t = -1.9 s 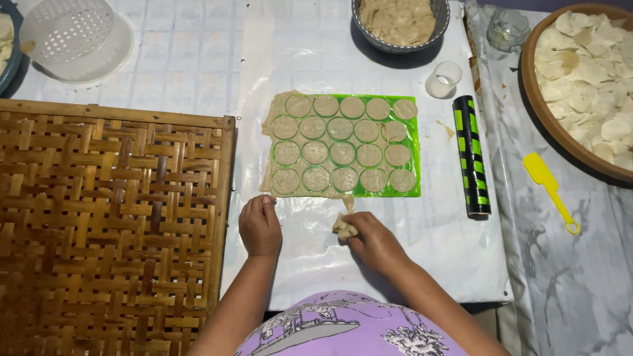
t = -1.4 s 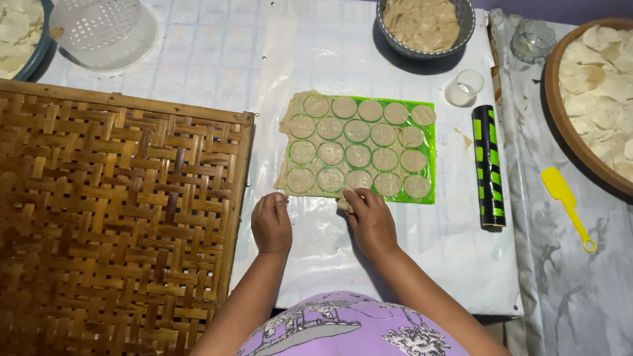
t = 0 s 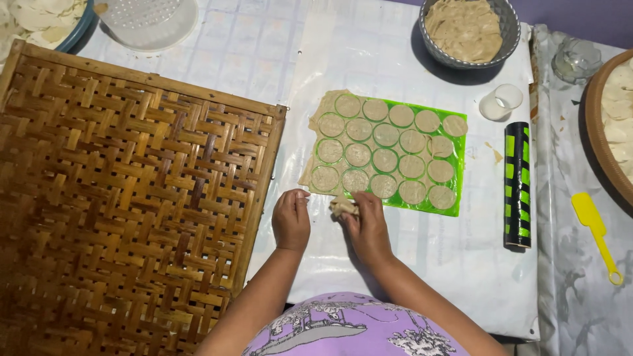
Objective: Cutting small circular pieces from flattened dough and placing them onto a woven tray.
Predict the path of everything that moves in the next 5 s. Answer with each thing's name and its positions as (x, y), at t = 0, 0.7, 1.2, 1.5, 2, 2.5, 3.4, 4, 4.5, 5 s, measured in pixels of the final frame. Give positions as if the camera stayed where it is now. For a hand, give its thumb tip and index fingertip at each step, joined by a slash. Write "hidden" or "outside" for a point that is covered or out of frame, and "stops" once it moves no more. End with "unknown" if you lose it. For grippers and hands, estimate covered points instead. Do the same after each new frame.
lump of dough scraps: (342, 208) (315, 216) (314, 216) (309, 204) (306, 161) (315, 151) (310, 107) (342, 68) (358, 66) (358, 66)
left hand: (299, 194)/(309, 200) (296, 200)/(306, 207) (289, 202)/(300, 207) (288, 202)/(298, 207) (285, 201)/(296, 206) (284, 201)/(295, 206) (282, 200)/(294, 203) (283, 199)/(290, 198) stops
right hand: (343, 216)/(351, 194) (318, 230)/(315, 218) (316, 230)/(319, 207) (313, 213)/(310, 196) (311, 166)/(311, 151) (310, 154)/(316, 152) (308, 115)/(310, 85) (327, 94)/(335, 85) (367, 64)/(371, 68) (406, 76)/(406, 73)

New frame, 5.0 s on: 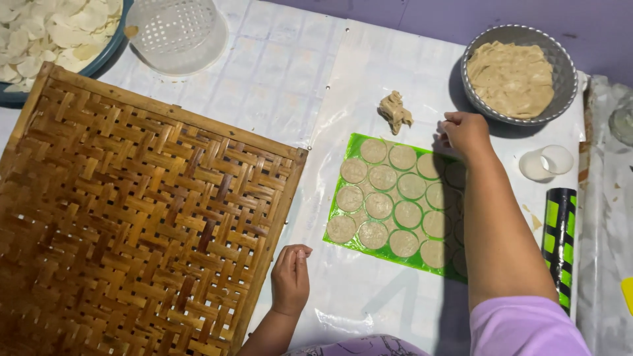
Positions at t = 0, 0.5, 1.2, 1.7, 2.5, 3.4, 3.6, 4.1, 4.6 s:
right hand: (444, 125)/(444, 120) (558, 244)/(552, 255) (453, 196)/(459, 194) (460, 223)/(464, 209) (456, 257)/(461, 240) (461, 209)/(463, 198) (449, 182)/(447, 186) (446, 174)/(449, 179) (440, 175)/(443, 178)

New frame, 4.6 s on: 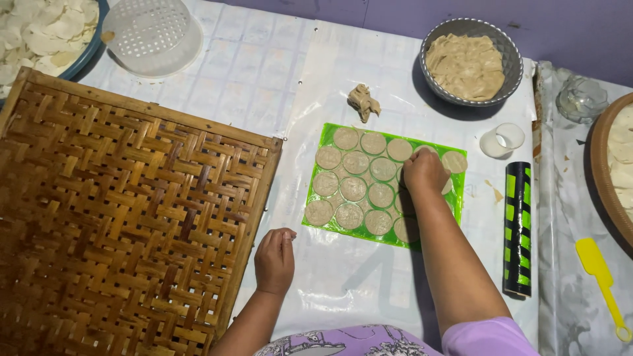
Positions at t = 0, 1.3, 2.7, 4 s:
yellow plastic spatula: (600, 279) (600, 279) (602, 285) (471, 272)
left hand: (287, 236)/(293, 236) (287, 238)/(294, 238) (289, 232)/(296, 235) (444, 267)/(440, 238)
right hand: (411, 161)/(413, 164) (389, 133)/(393, 123) (596, 316)/(609, 305) (486, 305)/(471, 278)

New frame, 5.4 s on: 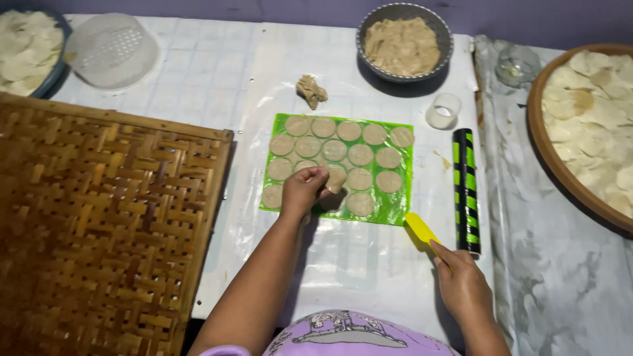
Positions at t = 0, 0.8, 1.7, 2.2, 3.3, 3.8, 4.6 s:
yellow plastic spatula: (428, 238) (385, 238) (374, 233) (414, 228) (348, 219) (338, 221) (352, 221)
round dough piece: (333, 179) (230, 150) (223, 150) (212, 150) stops
round dough piece: (388, 181) (388, 181) (388, 181) (388, 181) (316, 200) (179, 151) (198, 148)
left hand: (324, 174)/(326, 173) (222, 142)/(223, 141) (204, 154)/(212, 151) (215, 155)/(198, 126) (312, 199)/(319, 198) (180, 159)/(178, 153) (195, 153)/(174, 126)
right hand: (439, 264)/(433, 247) (397, 267)/(393, 248) (384, 261)/(380, 242) (415, 250)/(413, 232) (363, 244)/(346, 221) (349, 245)/(340, 228) (365, 247)/(357, 229)

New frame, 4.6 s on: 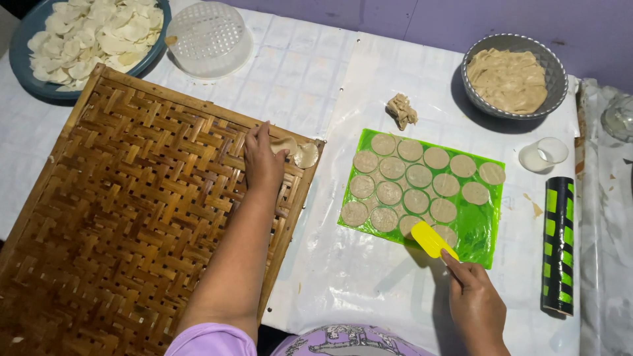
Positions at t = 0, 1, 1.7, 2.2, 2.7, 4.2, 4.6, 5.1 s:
yellow plastic spatula: (440, 248) (495, 225) (445, 228) (414, 236) (423, 240) (512, 201) (516, 196) (460, 200)
round dough piece: (475, 193) (475, 193) (406, 207) (338, 194) (289, 168) (277, 164) stops
round dough piece: (492, 173) (492, 173) (492, 173) (492, 173) (492, 173) (492, 173) (490, 170) (428, 188)
left hand: (282, 152)/(267, 123) (365, 211)/(359, 188) (384, 194)/(399, 206) (333, 196)/(336, 190) (280, 165)/(281, 161) (355, 213)/(360, 193) (363, 224)/(368, 204) (370, 186)/(388, 192)
right hand: (453, 279)/(444, 258) (501, 244)/(490, 228) (458, 253)/(445, 229) (428, 262)/(416, 242) (435, 265)/(427, 248) (520, 217)/(505, 205) (523, 212)/(511, 197) (472, 218)/(461, 204)

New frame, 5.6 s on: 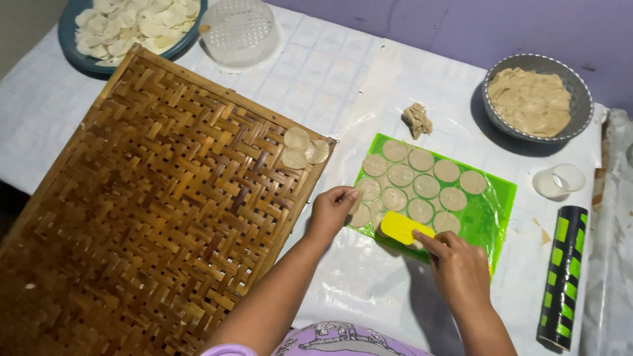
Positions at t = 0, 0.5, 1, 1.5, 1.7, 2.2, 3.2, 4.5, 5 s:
yellow plastic spatula: (416, 233) (425, 241) (428, 244) (433, 248) (473, 245) (494, 211) (419, 220) (498, 230) (480, 225)
round dough piece: (354, 202) (283, 154) (277, 148) (271, 146) stops
round dough piece: (473, 182) (473, 182) (473, 182) (473, 182) (473, 182) (473, 182) (375, 197) (273, 169) (267, 170)
left hand: (354, 197)/(357, 196) (275, 159)/(280, 148) (269, 157)/(278, 144) (272, 166)/(251, 124) (268, 156)/(262, 126) (354, 222)/(362, 201) (361, 196)/(370, 197) (263, 170)/(247, 152) (328, 204)/(324, 183)
right hand: (431, 253)/(416, 237) (440, 264)/(427, 247) (444, 269)/(432, 251) (449, 273)/(436, 256) (484, 273)/(475, 253) (496, 225)/(489, 214) (432, 245)/(420, 224) (502, 251)/(501, 239) (485, 244)/(475, 233)

